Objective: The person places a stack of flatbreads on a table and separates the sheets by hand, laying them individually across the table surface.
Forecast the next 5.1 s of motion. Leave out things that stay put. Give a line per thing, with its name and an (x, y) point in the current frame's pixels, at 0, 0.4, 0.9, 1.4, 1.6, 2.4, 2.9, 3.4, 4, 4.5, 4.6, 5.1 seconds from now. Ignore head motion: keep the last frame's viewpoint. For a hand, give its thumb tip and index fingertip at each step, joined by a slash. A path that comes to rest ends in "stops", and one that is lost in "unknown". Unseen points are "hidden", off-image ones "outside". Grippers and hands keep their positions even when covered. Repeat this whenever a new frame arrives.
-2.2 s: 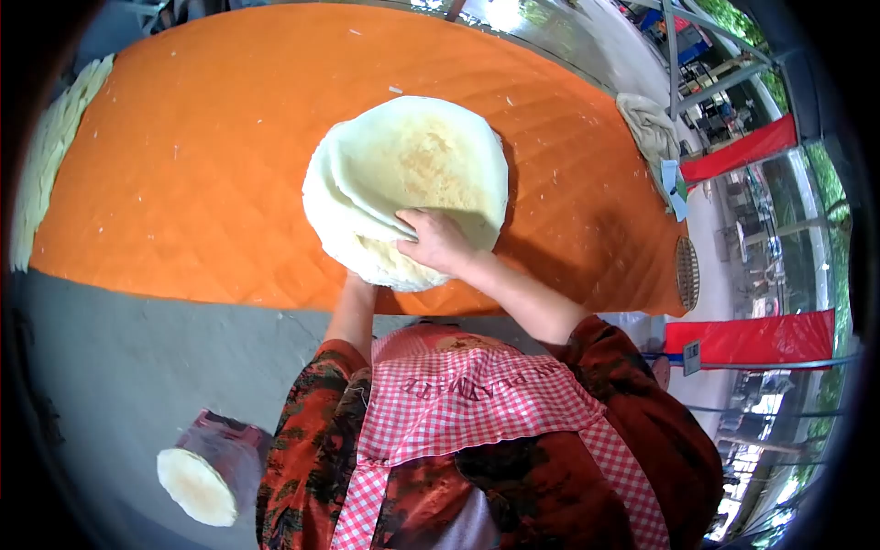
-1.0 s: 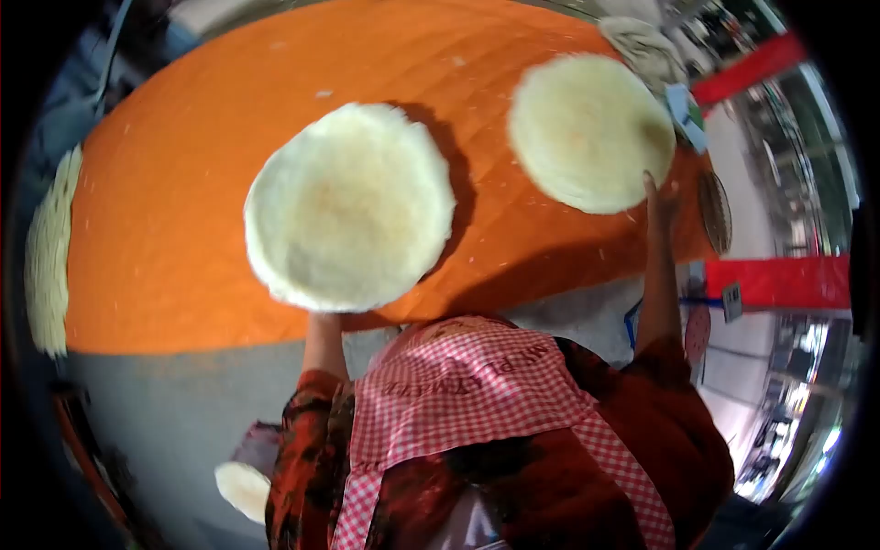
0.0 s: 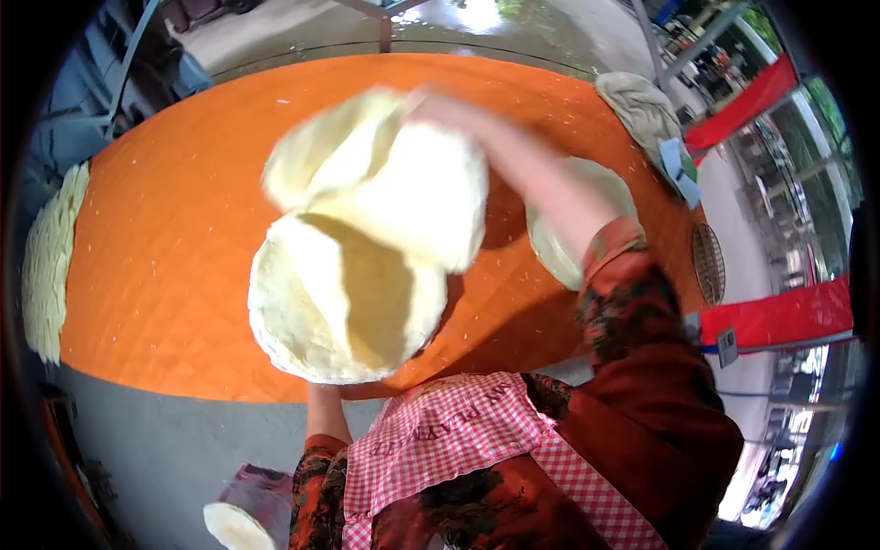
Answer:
stack of round flatbreads: (346, 291) (341, 286) (317, 302) (308, 293) (278, 293) (185, 325) (183, 325) (171, 328) (192, 315) (137, 333) (123, 342) (118, 354)
round pale flatbread: (385, 172) (459, 100) stops
round pale flatbread: hidden hidden hidden hidden hidden (215, 300) (410, 265) stops
left hand: (294, 323)/(315, 307) (291, 329)/(311, 311) (291, 328)/(311, 311) (272, 326)/(291, 310) (241, 315)/(260, 304) (161, 346)/(176, 340) (160, 345)/(173, 339) (164, 354)/(179, 346) (155, 351)/(169, 343) (125, 343)/(134, 335) (113, 350)/(120, 341) (103, 365)/(110, 355)
right hand: (403, 123)/(398, 128) (382, 202)/(402, 218) (297, 372)/(283, 334) (275, 347)/(274, 330) (234, 341)/(234, 327) (143, 314)/(148, 313) (171, 348)/(183, 319) (155, 378)/(159, 365) (178, 149)/(174, 126) (121, 379)/(114, 341) (111, 382)/(106, 348) (86, 317)/(89, 312)

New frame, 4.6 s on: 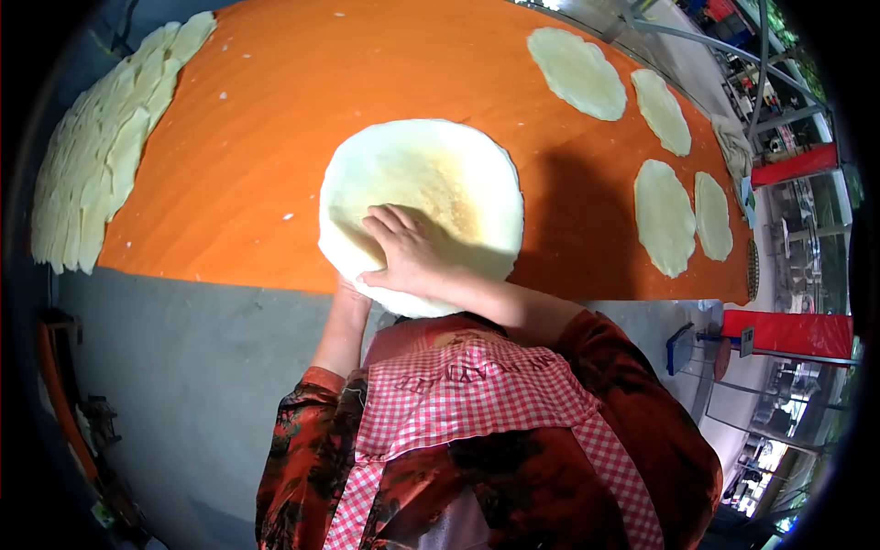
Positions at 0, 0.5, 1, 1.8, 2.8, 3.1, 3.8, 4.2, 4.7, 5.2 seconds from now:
stack of round flatbreads: (421, 214) (369, 236) (369, 234) (374, 231) (235, 230) (196, 248) (190, 252) (196, 248) (197, 246) (202, 243)
round pale flatbread: hidden (466, 148) (580, 169) stops
round pale flatbread: hidden hidden hidden (410, 203) (459, 26) stops
left hand: (348, 229)/(371, 216) (306, 253)/(327, 238) (305, 250)/(328, 236) (306, 251)/(323, 240) (195, 248)/(210, 232) (152, 257)/(173, 239) (144, 258)/(160, 241) (151, 272)/(170, 256) (166, 277)/(178, 261) (172, 278)/(183, 267)
right hand: (368, 278)/(370, 220) (515, 149)/(503, 145) (368, 275)/(372, 236) (370, 146)/(368, 139) (187, 284)/(179, 242) (170, 290)/(176, 275) (178, 276)/(185, 267) (186, 262)/(191, 255) (157, 272)/(171, 256) (164, 258)/(173, 251)

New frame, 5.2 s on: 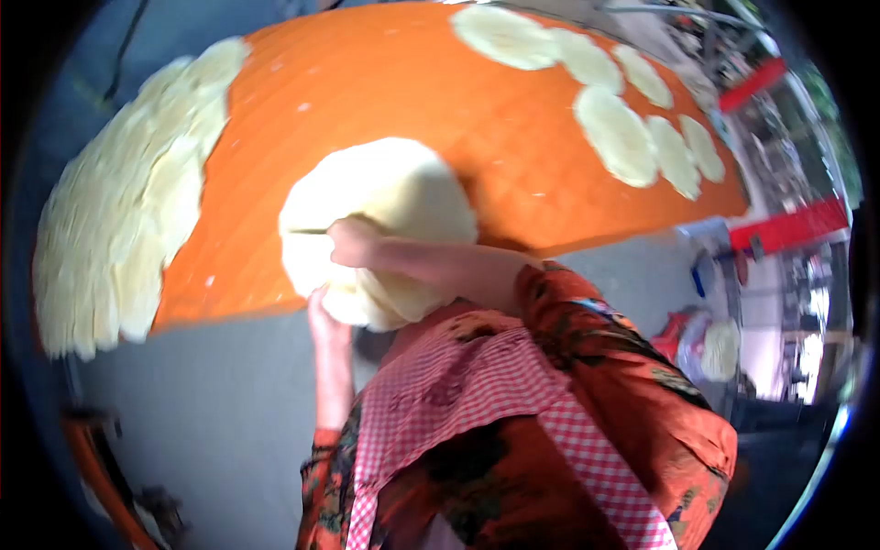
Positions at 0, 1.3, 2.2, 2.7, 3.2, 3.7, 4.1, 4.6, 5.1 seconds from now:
stack of round flatbreads: (378, 231) (373, 235) (361, 237) (325, 287) (310, 294) (304, 300) (301, 292) (320, 282) (317, 273)
round pale flatbread: hidden (404, 203) (399, 32) stops
round pale flatbread: hidden hidden hidden (354, 244) (443, 113) stops
round pale flatbread: hidden hidden hidden hidden hidden hidden hidden (337, 244) (309, 57)
left hand: (325, 286)/(333, 272) (338, 300)/(329, 280) (328, 293)/(346, 279) (284, 344)/(293, 328) (282, 354)/(285, 323) (269, 354)/(293, 324) (279, 348)/(285, 325) (292, 349)/(294, 338) (281, 364)/(292, 340)
right hand: (340, 251)/(343, 244) (362, 167)/(360, 168) (352, 297)/(349, 282) (329, 216)/(316, 211) (309, 327)/(302, 292) (304, 346)/(304, 331) (306, 337)/(304, 327) (287, 229)/(296, 232) (243, 150)/(234, 132)

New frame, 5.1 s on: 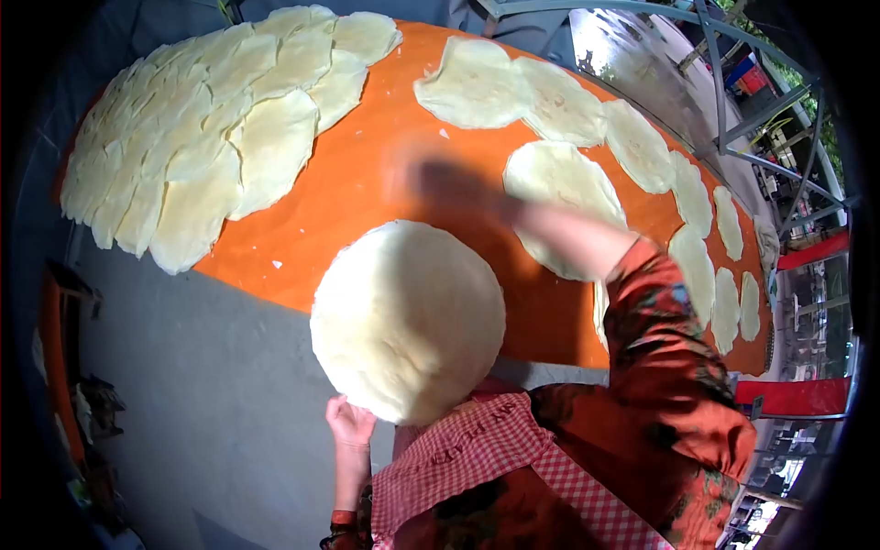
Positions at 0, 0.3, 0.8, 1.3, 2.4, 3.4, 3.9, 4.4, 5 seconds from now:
stack of round flatbreads: (407, 322) (407, 320) (369, 331) (302, 334) (330, 280) (294, 307) (203, 334) (279, 227) (281, 227)
round pale flatbread: hidden hidden (388, 294) (418, 171) (426, 159) stops
round pale flatbread: hidden hidden hidden hidden hidden (338, 228) (464, 274) (452, 273) (403, 279)
left hand: (336, 394)/(353, 372) (351, 379)/(355, 362) (305, 385)/(308, 371) (244, 379)/(237, 352) (289, 366)/(295, 345) (248, 369)/(248, 351) (146, 345)/(142, 317) (361, 282)/(365, 261) (458, 391)/(455, 384)
right hand: (399, 173)/(395, 145) (353, 390)/(366, 377) (379, 285)/(374, 291) (446, 217)/(444, 215) (330, 358)/(323, 341) (374, 244)/(363, 229) (538, 320)/(540, 309) (535, 324)/(544, 311) (612, 237)/(619, 243)

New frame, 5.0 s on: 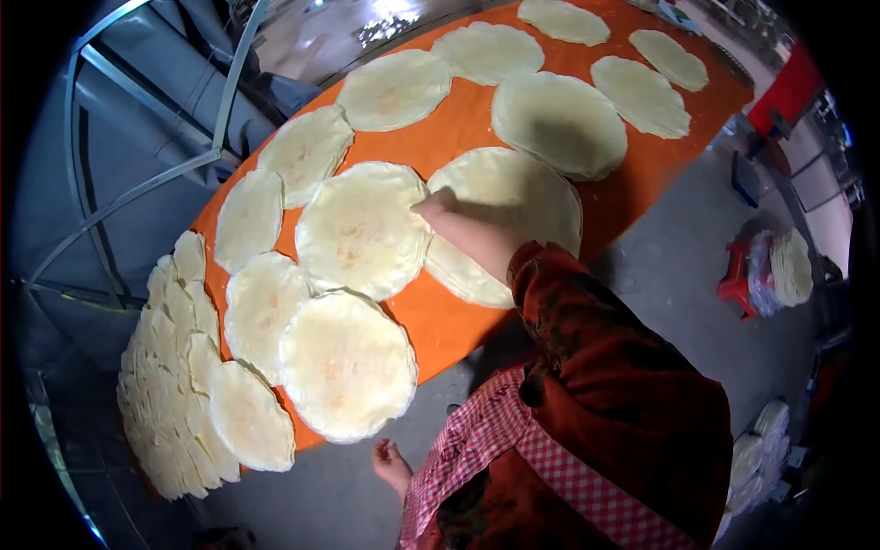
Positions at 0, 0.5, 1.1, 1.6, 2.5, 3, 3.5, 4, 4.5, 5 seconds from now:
round pale flatbread: (363, 230) (379, 203) (347, 211) (359, 308) (358, 309) (364, 317) (353, 322) (310, 243) (343, 251) (343, 251)
round pale flatbread: hidden hidden hidden hidden hidden (341, 297) (387, 171) (405, 159) (427, 136) (430, 128)
left hand: (388, 443)/(383, 439) (401, 415)/(406, 417) (319, 330)/(323, 311) (338, 377)/(351, 345) (347, 369)/(355, 358) (355, 372)/(355, 366) (306, 368)/(300, 361) (344, 234)/(334, 217) (450, 144)/(441, 146) (440, 124)/(433, 130)
right hand: (412, 211)/(432, 200) (415, 157)/(415, 155) (298, 175)/(290, 170) (370, 362)/(368, 360) (354, 362)/(354, 353) (312, 292)/(311, 285) (437, 130)/(447, 116) (530, 192)/(528, 168) (664, 275)/(661, 276) (728, 293)/(730, 293)

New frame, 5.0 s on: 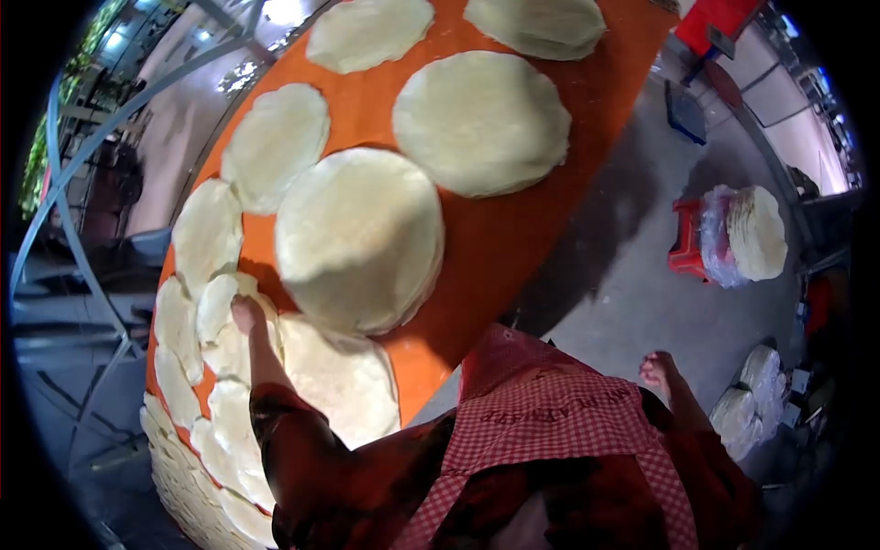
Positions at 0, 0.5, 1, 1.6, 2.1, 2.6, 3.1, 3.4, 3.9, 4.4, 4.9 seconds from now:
round pale flatbread: (533, 21) (533, 21) (545, 13) outside (540, 17) (536, 18) (525, 16) (528, 16) (527, 15) (529, 26) (530, 32)
left hand: (245, 296)/(245, 300) (274, 194)/(263, 194) (533, 118)/(531, 116) outside (557, 30)/(557, 25) (556, 39)/(551, 34) (571, 36)/(562, 31) (561, 36)/(552, 35) (562, 31)/(551, 33) (564, 43)/(558, 37) (563, 39)/(550, 41)
right hand: (644, 359)/(646, 360) (614, 148)/(611, 153) (597, 11)/(590, 20) outside (603, 43)/(577, 27) outside (574, 28)/(567, 29) outside/(557, 1) (580, 20)/(574, 21) outside outside

